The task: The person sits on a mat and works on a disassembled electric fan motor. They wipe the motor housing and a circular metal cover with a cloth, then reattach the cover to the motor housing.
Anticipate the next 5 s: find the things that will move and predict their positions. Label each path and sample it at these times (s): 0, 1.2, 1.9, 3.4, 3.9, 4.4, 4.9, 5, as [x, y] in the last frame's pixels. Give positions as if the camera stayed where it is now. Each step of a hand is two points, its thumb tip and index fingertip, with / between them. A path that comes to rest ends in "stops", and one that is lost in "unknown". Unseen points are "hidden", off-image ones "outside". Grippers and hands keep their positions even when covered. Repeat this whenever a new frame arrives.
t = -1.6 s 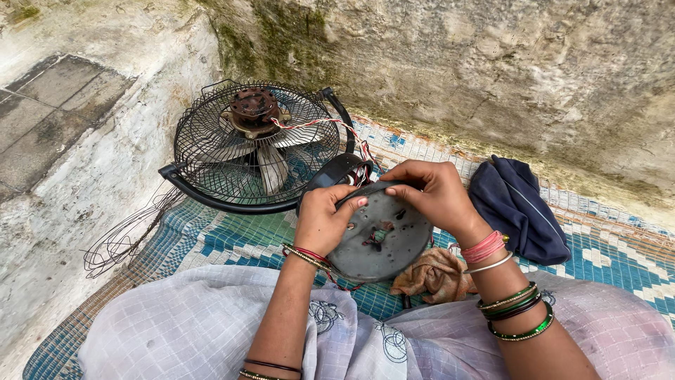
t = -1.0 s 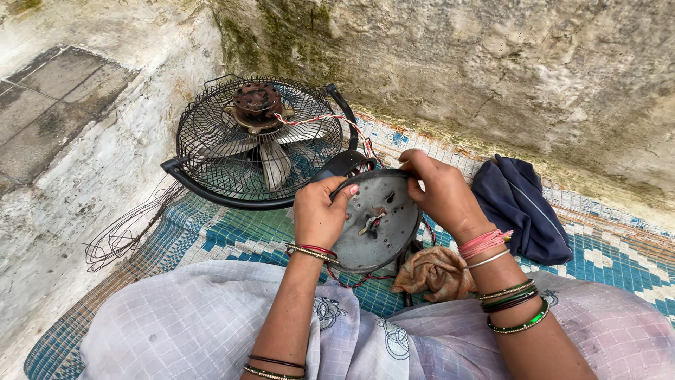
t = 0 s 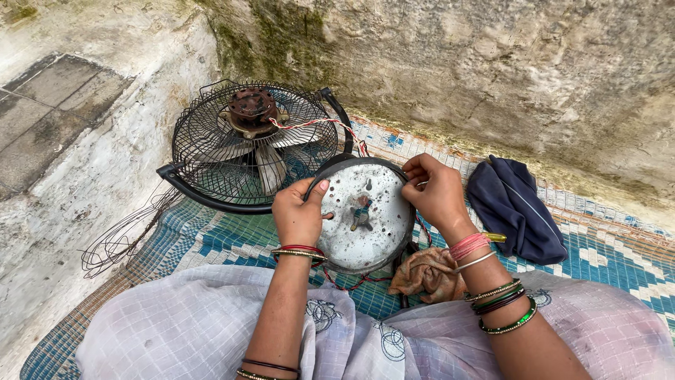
round metal cover with dark rim: [362, 215] [356, 209] [336, 183] [423, 159] [420, 157] [402, 151] [351, 158] [351, 151]
electric fan with black round housing: [270, 151] [270, 151] [270, 151] [279, 169] [294, 160] [290, 137] [274, 120] [271, 119]
left hand: [326, 181]/[326, 179] [316, 177]/[317, 174] [285, 181]/[293, 177] [323, 217]/[302, 193] [308, 183]/[286, 166] [271, 132]/[252, 125] [267, 109]/[250, 104] [268, 111]/[250, 104]
right hand: [408, 187]/[408, 171] [402, 183]/[401, 167] [392, 185]/[386, 183] [453, 198]/[450, 194] [451, 196]/[448, 193] [434, 190]/[431, 188] [381, 191]/[376, 189] [377, 186]/[371, 183]

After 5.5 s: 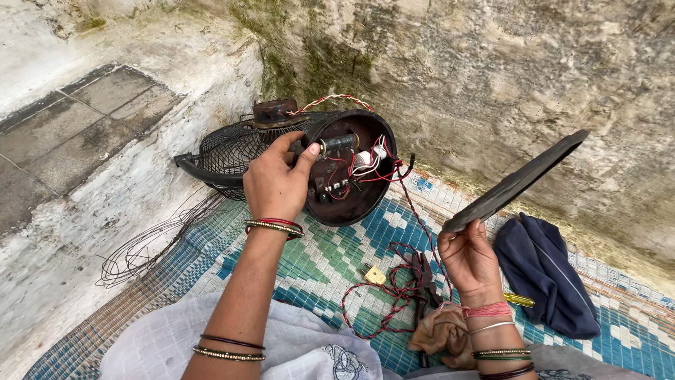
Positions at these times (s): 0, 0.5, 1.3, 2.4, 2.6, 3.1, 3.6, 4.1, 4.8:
round metal cover with dark rim: [515, 182] [422, 191] [345, 181] [338, 174] [339, 173] [364, 165] [440, 179] [440, 186] [455, 154]
electric fan with black round housing: [322, 164] [318, 164] [283, 153] [285, 153] [286, 152] [303, 156] [314, 158] stops
right hand: [478, 218]/[476, 212] [424, 231]/[416, 224] [390, 215]/[384, 207] [374, 206]/[369, 207] [375, 207]/[370, 206] [398, 209]/[392, 202] [434, 218]/[430, 214] [449, 225]/[445, 224] [431, 195]/[432, 191]

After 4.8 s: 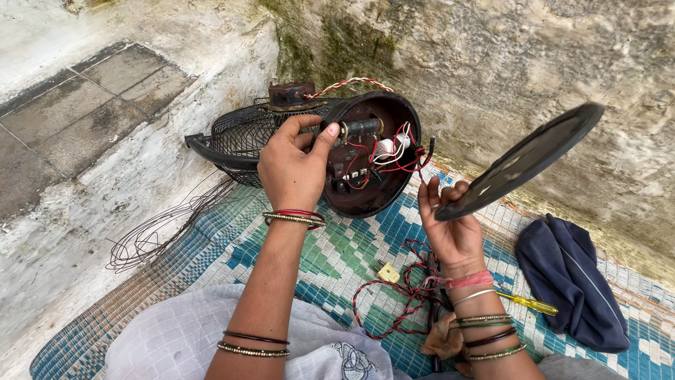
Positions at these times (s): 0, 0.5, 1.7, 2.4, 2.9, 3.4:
round metal cover with dark rim: [519, 161] [494, 111] [483, 205] [453, 218] stops
right hand: [461, 196]/[462, 191] [462, 164]/[459, 150] [506, 236]/[504, 233] [463, 195]/[466, 187] [393, 174]/[394, 167] [404, 171]/[401, 166]

